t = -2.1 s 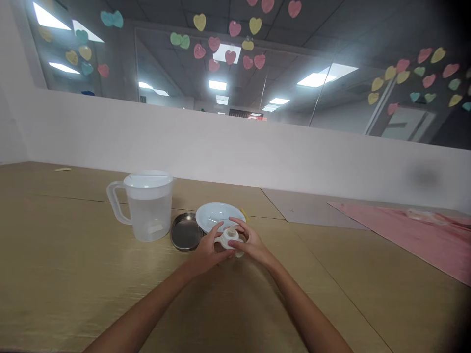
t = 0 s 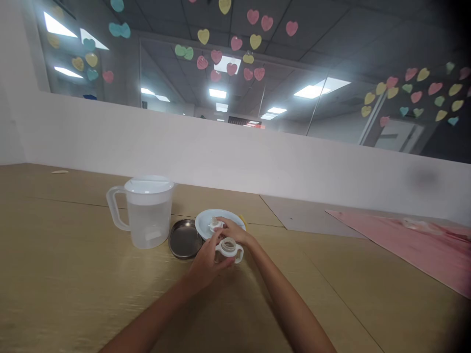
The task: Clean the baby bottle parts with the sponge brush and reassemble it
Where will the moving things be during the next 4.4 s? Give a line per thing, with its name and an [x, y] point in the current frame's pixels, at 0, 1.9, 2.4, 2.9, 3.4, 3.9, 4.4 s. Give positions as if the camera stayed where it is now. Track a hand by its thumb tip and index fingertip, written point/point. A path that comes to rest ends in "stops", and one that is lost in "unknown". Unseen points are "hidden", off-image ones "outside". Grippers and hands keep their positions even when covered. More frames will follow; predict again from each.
clear plastic pitcher with lid: [148, 213] [148, 213] [150, 211] [168, 213] [175, 218] [177, 217] [186, 221]
left hand: [233, 258]/[224, 229] [129, 215]/[107, 210] [124, 217]/[128, 220] [136, 207]/[139, 206] [149, 209]/[148, 202] [147, 207]/[146, 202] [153, 207]/[153, 200]

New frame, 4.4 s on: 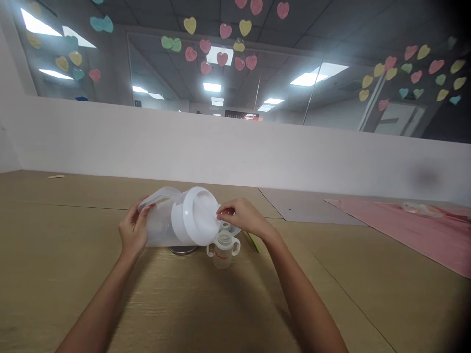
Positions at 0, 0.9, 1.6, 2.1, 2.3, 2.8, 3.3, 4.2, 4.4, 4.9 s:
clear plastic pitcher with lid: [183, 218] [148, 208] [148, 213] stops
yellow sponge brush with green handle: [252, 240] [252, 240] [246, 233] [259, 213] [260, 206] [254, 204] [243, 207] [239, 209] stops
bottle straw with weighted ball: hidden hidden hidden hidden hidden hidden [217, 212] [209, 189] [212, 191] [217, 193]
left hand: [147, 206]/[148, 199] [117, 213]/[122, 212] [120, 218]/[125, 220] [119, 223]/[105, 219] [173, 216]/[178, 208] [210, 230]/[208, 225] [216, 216]/[217, 210] [213, 192]/[198, 184] [218, 195]/[202, 181] [222, 201]/[218, 184]
right hand: [220, 215]/[217, 217] [238, 200]/[236, 203] [247, 238]/[248, 236] [258, 229]/[256, 227] [259, 225]/[257, 222] [258, 223]/[256, 220] [252, 226]/[248, 222] [249, 231]/[245, 224] stops

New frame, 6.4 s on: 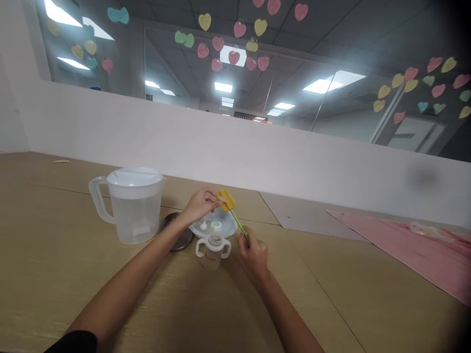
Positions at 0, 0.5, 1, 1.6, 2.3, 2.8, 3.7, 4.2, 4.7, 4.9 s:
bottle straw with weighted ball: [207, 213] [188, 199] [177, 214] [162, 234] stops
clear bottle cap: [206, 224] [206, 224] [206, 224] [207, 212] [210, 193] [212, 202] [179, 213] [180, 221] stops
clear silicone nipple: hidden hidden hidden hidden hidden hidden hidden hidden [212, 220] [213, 210]
left hand: [221, 203]/[216, 196] [187, 199]/[190, 195] unknown

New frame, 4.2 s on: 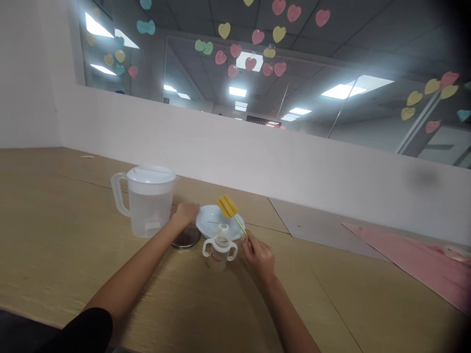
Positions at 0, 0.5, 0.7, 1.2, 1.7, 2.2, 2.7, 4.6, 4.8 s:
white bottle collar ring: [223, 228] [223, 228] [223, 228] [223, 228] [223, 228] [222, 229] [223, 221] [185, 237] [185, 237]
clear silicone nipple: hidden [219, 221] [221, 211] [186, 227] hidden hidden hidden hidden hidden
left hand: [195, 213]/[200, 210] [217, 224]/[222, 224] [218, 209]/[222, 199] [189, 223]/[190, 222] [217, 223]/[221, 221] [221, 233]/[220, 232] [223, 221]/[221, 222] [208, 225]/[205, 220] [224, 256]/[229, 235]

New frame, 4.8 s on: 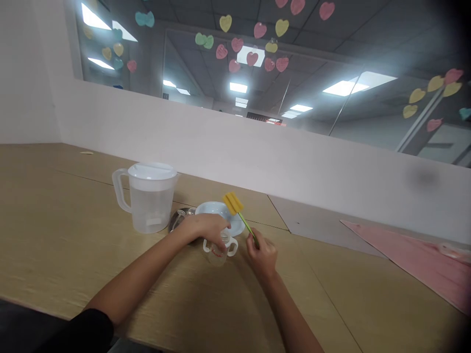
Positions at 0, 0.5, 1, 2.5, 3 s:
baby bottle with white handles: [220, 249] [223, 219] [211, 200] [233, 220] [226, 249]
yellow sponge brush with green handle: [238, 212] [259, 207] [232, 216] [254, 226] [247, 221]
left hand: [225, 252]/[230, 232] [222, 228]/[232, 211] [210, 203]/[222, 196] [237, 225]/[239, 210] [233, 255]/[239, 234]
right hand: [252, 235]/[250, 230] [262, 235]/[263, 226] [251, 236]/[246, 230] [261, 238]/[260, 244] [248, 224]/[247, 220]

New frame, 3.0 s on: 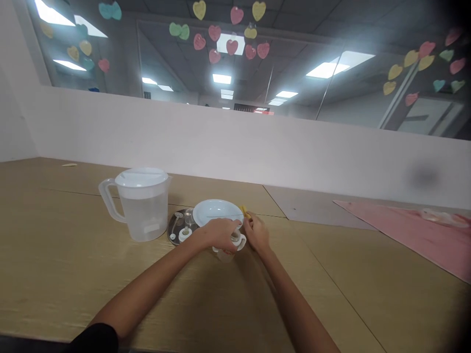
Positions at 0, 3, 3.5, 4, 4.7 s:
thin wire straw brush: hidden [228, 215] [230, 219] [230, 217] [219, 221]
left hand: [236, 251]/[240, 228] [193, 211]/[196, 206] unknown
right hand: [247, 218]/[246, 214] [247, 213]/[245, 210] [245, 212]/[244, 210] [248, 208]/[254, 204] [219, 244]/[210, 243]

